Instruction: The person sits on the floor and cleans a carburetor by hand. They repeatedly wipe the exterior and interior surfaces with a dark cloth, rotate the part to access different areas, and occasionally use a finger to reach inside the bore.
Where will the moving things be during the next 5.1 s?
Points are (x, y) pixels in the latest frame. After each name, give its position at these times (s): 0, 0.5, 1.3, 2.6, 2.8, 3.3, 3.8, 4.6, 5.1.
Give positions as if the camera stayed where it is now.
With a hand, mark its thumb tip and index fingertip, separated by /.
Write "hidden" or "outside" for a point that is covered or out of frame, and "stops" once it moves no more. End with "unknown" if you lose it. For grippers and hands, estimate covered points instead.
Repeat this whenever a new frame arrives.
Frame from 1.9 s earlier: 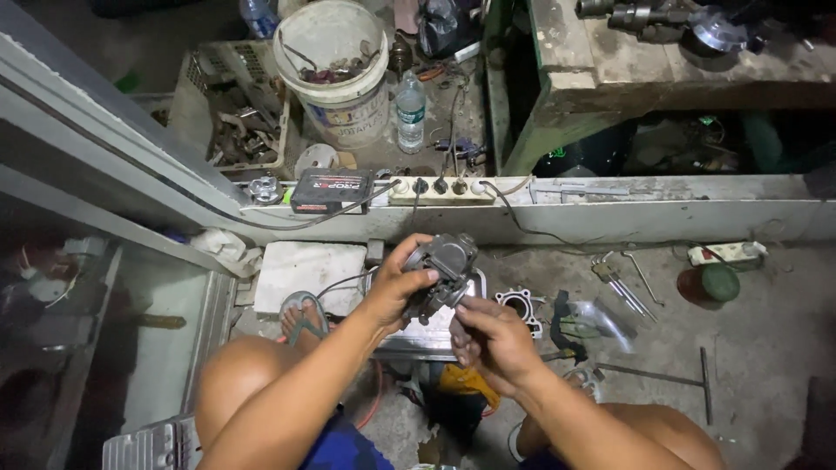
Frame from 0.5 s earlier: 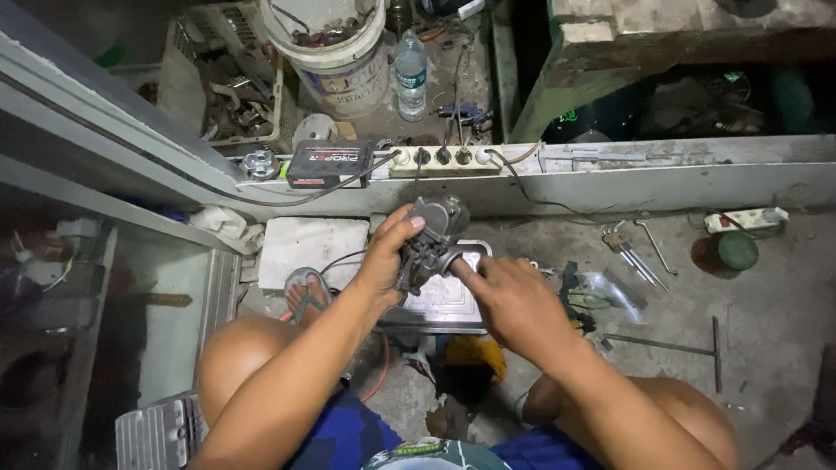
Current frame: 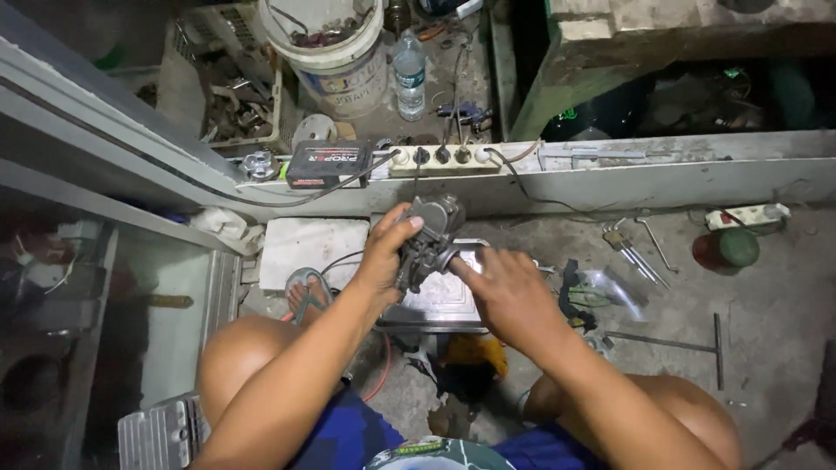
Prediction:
left hand: (417, 225)/(418, 212) (417, 226)/(421, 214) (429, 222)/(432, 234) (419, 221)/(415, 232) (420, 221)/(413, 237) (417, 226)/(414, 238) (419, 226)/(411, 239) (420, 225)/(412, 236) (421, 221)/(415, 231)
right hand: (476, 286)/(452, 266) (480, 291)/(452, 271) (461, 317)/(446, 272) (455, 319)/(436, 261) (470, 291)/(445, 263) (454, 319)/(439, 272) (457, 330)/(437, 269) (442, 351)/(427, 267) (451, 333)/(440, 268)

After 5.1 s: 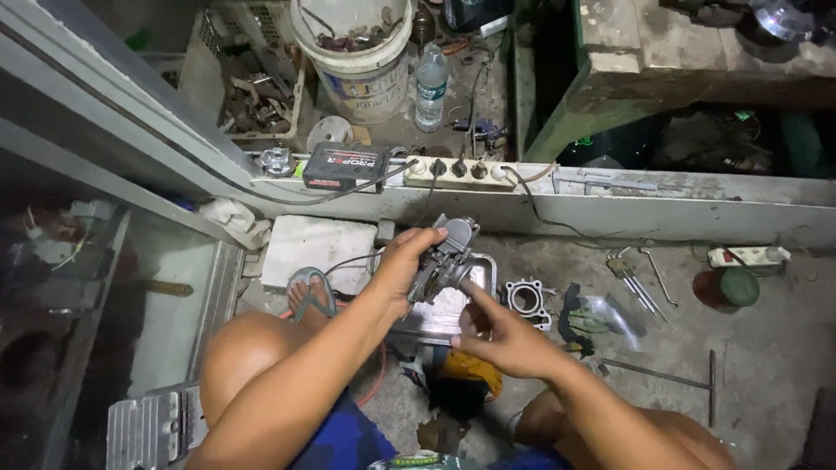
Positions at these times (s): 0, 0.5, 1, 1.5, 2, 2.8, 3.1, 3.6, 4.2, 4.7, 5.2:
left hand: (449, 232)/(441, 241) (447, 233)/(441, 241) (452, 238)/(449, 245) (453, 232)/(449, 243) (450, 235)/(443, 245) (454, 238)/(449, 245) (452, 231)/(449, 242) (452, 238)/(449, 247) (465, 257)/(456, 239) (451, 226)/(460, 234) (454, 264)/(448, 224)
right hand: (464, 346)/(458, 279) (465, 338)/(455, 281) (468, 342)/(459, 286) (470, 338)/(460, 285) (477, 324)/(460, 287) (466, 301)/(453, 287) (463, 308)/(460, 285) (484, 314)/(466, 286) (465, 303)/(464, 304) (491, 304)/(479, 286) (459, 317)/(458, 300)

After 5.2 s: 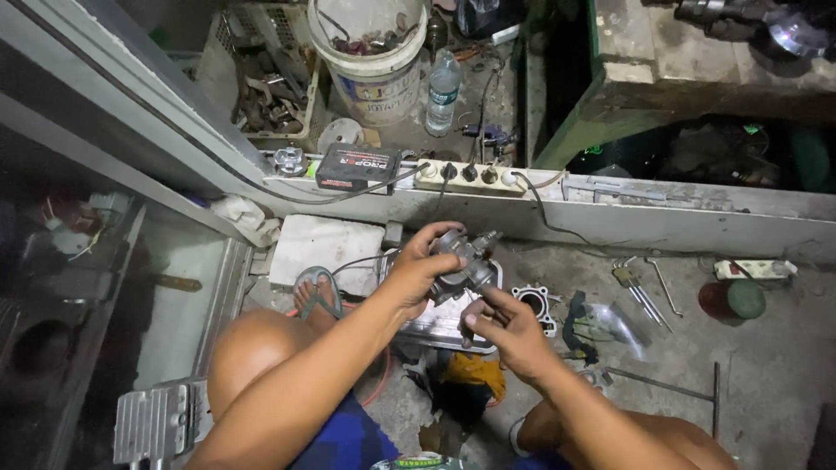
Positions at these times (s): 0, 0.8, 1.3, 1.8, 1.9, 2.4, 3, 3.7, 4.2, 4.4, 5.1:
grey metal carburetor: (461, 262) (458, 264) (455, 265) (465, 263) (469, 262) (468, 252) (497, 283) (486, 284) (506, 306) (506, 301) (514, 305)
small dark grey cloth: hidden hidden hidden hidden hidden hidden hidden (586, 279) (591, 283) (576, 288) (566, 323)
left hand: (466, 267)/(460, 227) (462, 248)/(455, 226) (462, 257)/(456, 230) (467, 257)/(463, 222) (473, 266)/(471, 224) (449, 231)/(480, 207) (462, 259)/(515, 244) (464, 255)/(503, 256) (485, 278)/(539, 281) (488, 273)/(522, 267) (530, 352)/(503, 262)
right hand: (469, 320)/(467, 302) (478, 320)/(480, 289) (475, 330)/(466, 284) (475, 306)/(473, 295) (477, 303)/(474, 296) (716, 424)/(683, 444) outside (592, 277)/(601, 274) (603, 290)/(613, 274) (587, 297)/(590, 280) (551, 332)/(545, 317)

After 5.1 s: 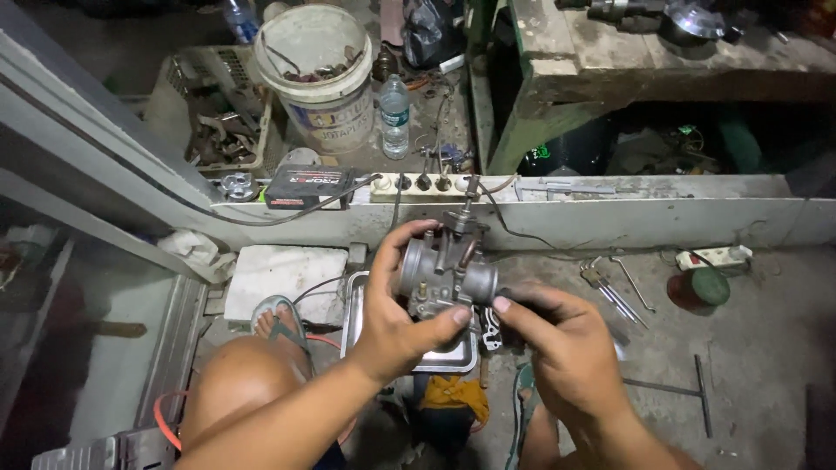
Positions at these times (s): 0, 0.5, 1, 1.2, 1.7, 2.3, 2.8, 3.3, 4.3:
grey metal carburetor: (445, 269) (461, 270) (450, 263) (448, 259) (444, 256) (433, 255) (433, 247) (430, 247) (426, 239)
left hand: (466, 315)/(432, 227) (476, 330)/(445, 222) (402, 262)/(458, 254) (402, 279)/(463, 254) (409, 276)/(439, 225) (387, 254)/(447, 232) (386, 251)/(438, 218) (389, 250)/(442, 226) (393, 259)/(429, 205)
right hand: (498, 305)/(491, 291) (501, 303)/(490, 305) (465, 309)/(463, 284) (465, 310)/(464, 285) (446, 337)/(463, 276) (441, 354)/(451, 267) (443, 354)/(443, 262) (451, 353)/(442, 269) (456, 341)/(444, 261)

